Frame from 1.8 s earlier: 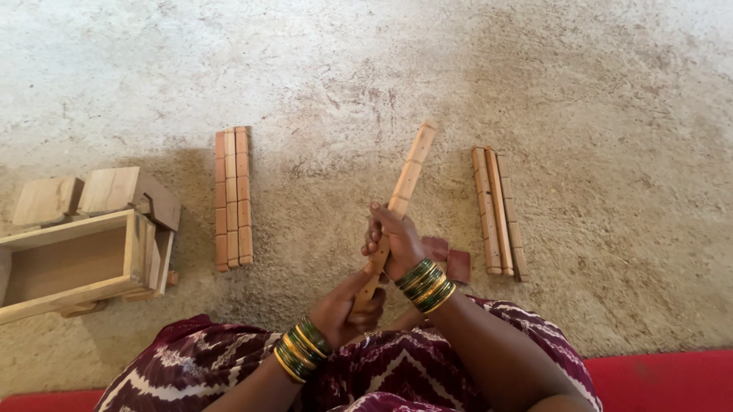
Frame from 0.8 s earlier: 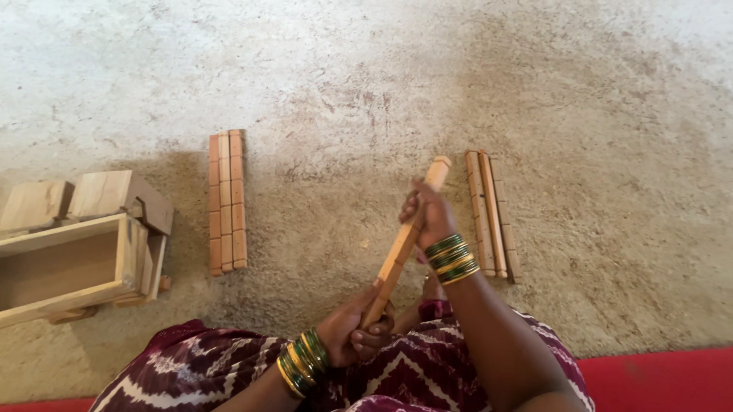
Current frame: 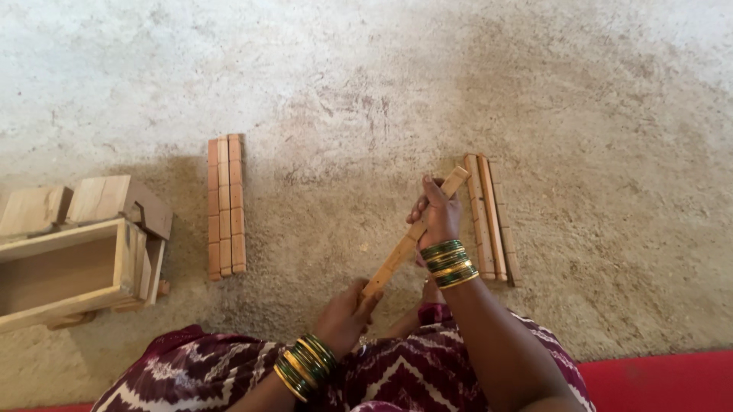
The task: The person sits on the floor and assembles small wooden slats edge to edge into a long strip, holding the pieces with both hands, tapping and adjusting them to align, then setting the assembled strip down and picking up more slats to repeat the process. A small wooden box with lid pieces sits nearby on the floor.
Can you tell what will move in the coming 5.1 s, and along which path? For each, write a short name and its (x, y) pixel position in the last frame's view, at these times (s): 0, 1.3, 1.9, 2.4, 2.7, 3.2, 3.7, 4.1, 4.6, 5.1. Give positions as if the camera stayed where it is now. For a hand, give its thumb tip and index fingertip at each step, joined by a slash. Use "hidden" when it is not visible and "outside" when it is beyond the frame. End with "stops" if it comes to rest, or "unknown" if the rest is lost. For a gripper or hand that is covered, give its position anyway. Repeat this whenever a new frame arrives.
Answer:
grooved light wooden slat: (412, 240) (336, 255) (288, 254) (293, 244) (309, 267) (285, 256) (282, 260) (292, 274) (296, 269) (298, 273)
left hand: (380, 293)/(377, 302) (249, 224)/(265, 239) (171, 224)/(187, 251) (194, 220)/(204, 232) (225, 228)/(236, 252) (180, 224)/(193, 252) (186, 226)/(202, 251) (208, 230)/(219, 258) (213, 226)/(226, 247) (211, 227)/(220, 255)
right hand: (426, 179)/(428, 186) (332, 250)/(347, 252) (349, 259)/(351, 254) (358, 258)/(358, 255) (337, 291)/(333, 278) (343, 271)/(350, 267) (323, 282)/(334, 272) (328, 261)/(332, 291) (328, 256)/(332, 269) (328, 309)/(333, 302)

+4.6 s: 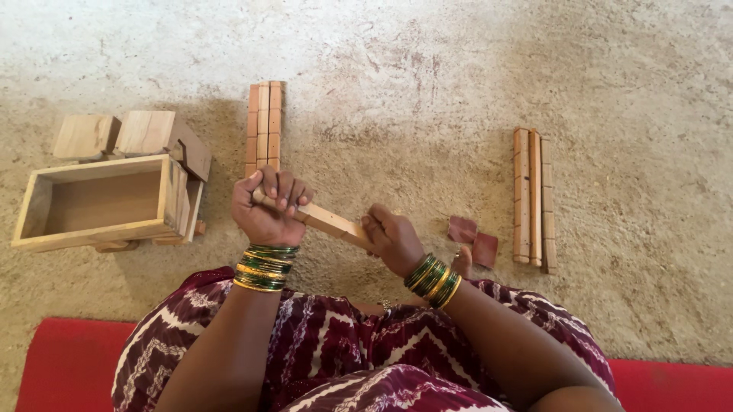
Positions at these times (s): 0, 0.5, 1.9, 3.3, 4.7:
grooved light wooden slat: (332, 225) (333, 230) (318, 211) (400, 206) (395, 223)
left hand: (255, 172)/(266, 194) (253, 172)/(261, 201) (216, 163)/(223, 188) (351, 242)/(347, 235) (366, 256)/(353, 252)
right hand: (364, 217)/(366, 230) (357, 269)/(362, 264) (378, 224)/(387, 224) (394, 194)/(389, 186) (376, 221)/(379, 216)

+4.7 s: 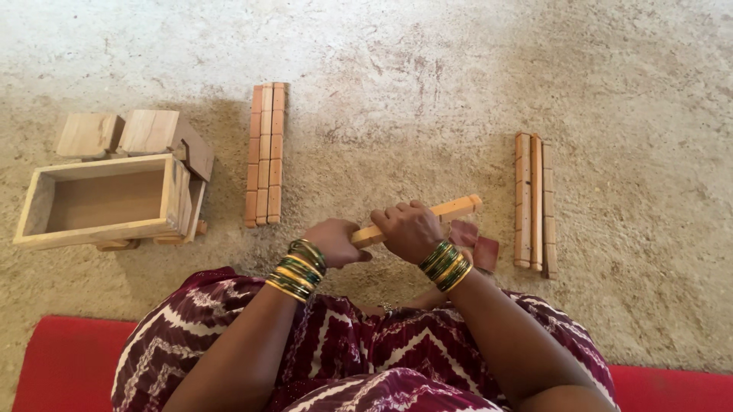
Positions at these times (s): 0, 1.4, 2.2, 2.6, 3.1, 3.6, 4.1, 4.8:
grooved light wooden slat: (397, 225) (363, 217) (359, 167) (326, 160) (324, 163) (358, 163) (361, 169) (369, 181)
small folded sandpaper piece: hidden hidden hidden hidden hidden (415, 226) (407, 222) (398, 209)
left hand: (369, 258)/(355, 254) (340, 208)/(337, 210) (332, 174)/(290, 143) (355, 185)/(360, 184) (309, 163)/(342, 157) (358, 180)/(368, 170) (365, 195)/(367, 177) (387, 217)/(370, 189)
right hand: (378, 223)/(382, 219) (422, 229)/(430, 226) (400, 210)/(412, 207) (358, 225)/(368, 219) (425, 221)/(422, 211) (419, 240)/(415, 216) (412, 222)/(404, 210) (400, 211)/(391, 201)

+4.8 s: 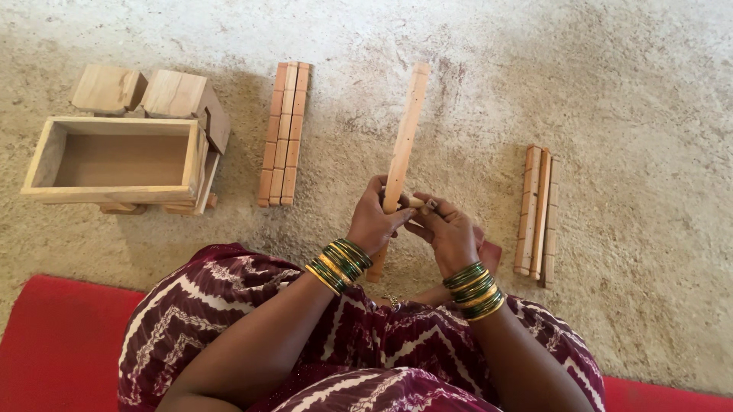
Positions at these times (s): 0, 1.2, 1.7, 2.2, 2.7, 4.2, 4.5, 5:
grooved light wooden slat: (399, 174) (390, 183) (382, 182) (390, 190) (393, 195) (422, 227) (421, 233) (402, 210)
small folded sandpaper piece: (424, 205) (405, 208) (401, 208) (402, 212) (389, 210) (492, 168) (497, 174) (395, 218)
left hand: (413, 211)/(398, 182) (401, 206)/(389, 185) (400, 203)/(384, 185) (385, 187)/(395, 191) (386, 190)/(396, 198) (416, 224)/(425, 217) (417, 227)/(426, 223) (400, 201)/(411, 218)
right hand: (426, 207)/(417, 196) (412, 216)/(406, 194) (409, 214)/(407, 195) (409, 212)/(410, 210) (393, 222)/(390, 217) (488, 174)/(489, 172) (493, 175)/(492, 175) (398, 225)/(393, 215)

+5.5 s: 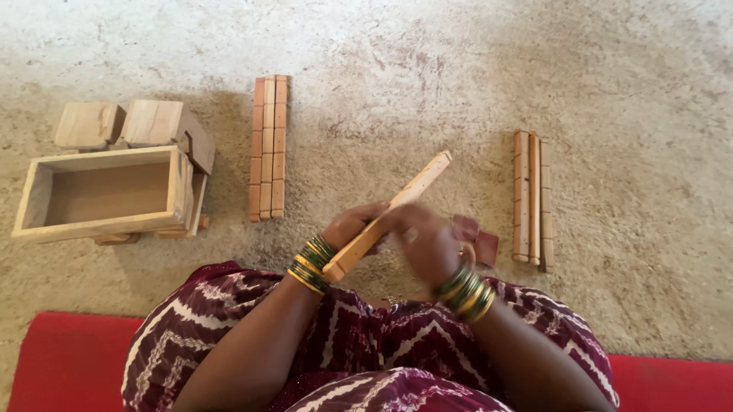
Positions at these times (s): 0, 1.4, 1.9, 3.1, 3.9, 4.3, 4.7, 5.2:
grooved light wooden slat: (389, 214) (390, 211) (394, 211) (383, 196) (382, 214) (387, 212) (385, 209) (391, 211)
small folded sandpaper piece: hidden (401, 201) (425, 178) (448, 154) (438, 168) (415, 186) (412, 190) (438, 175)
left hand: (380, 204)/(393, 218) (384, 202)/(398, 201) (384, 205)/(401, 195) (369, 187)/(394, 187) (384, 206)/(403, 188) (382, 214)/(402, 199) (381, 199)/(399, 196) (383, 197)/(400, 204)
right hand: (389, 217)/(383, 219) (401, 203)/(397, 201) (434, 174)/(424, 175) (452, 152)/(457, 158) (442, 162)/(434, 161) (428, 184)/(415, 186) (424, 194)/(414, 188) (443, 179)/(436, 173)

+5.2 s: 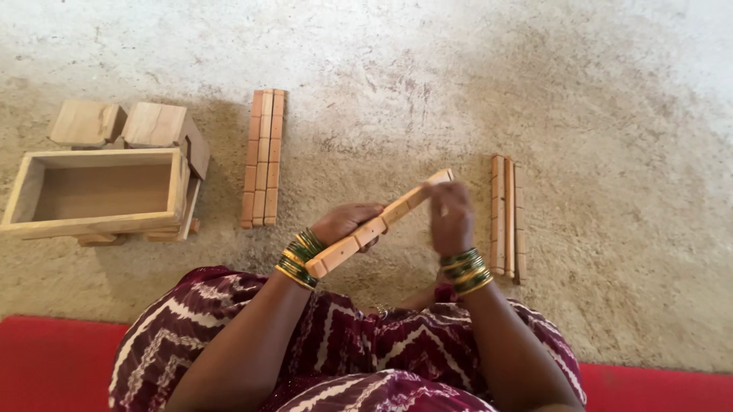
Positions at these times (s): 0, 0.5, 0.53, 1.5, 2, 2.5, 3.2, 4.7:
grooved light wooden slat: (383, 221) (377, 213) (378, 215) (384, 225) (372, 226) (369, 225) (368, 225) (393, 225)
small folded sandpaper piece: (427, 189) (369, 227) (378, 221) (446, 180) (414, 191) (348, 243) (417, 154) (441, 142)
left hand: (376, 208)/(391, 215) (373, 202)/(385, 199) (373, 203)/(385, 200) (382, 212)/(396, 209) (373, 209)/(391, 201) (372, 210)/(388, 201) (366, 192)/(383, 197) (398, 206)/(408, 219)
right hand: (432, 192)/(425, 187) (379, 230)/(368, 227) (386, 221)/(376, 218) (446, 181)/(442, 176) (420, 187)/(415, 186) (364, 243)/(352, 241) (423, 155)/(415, 154) (446, 119)/(441, 126)

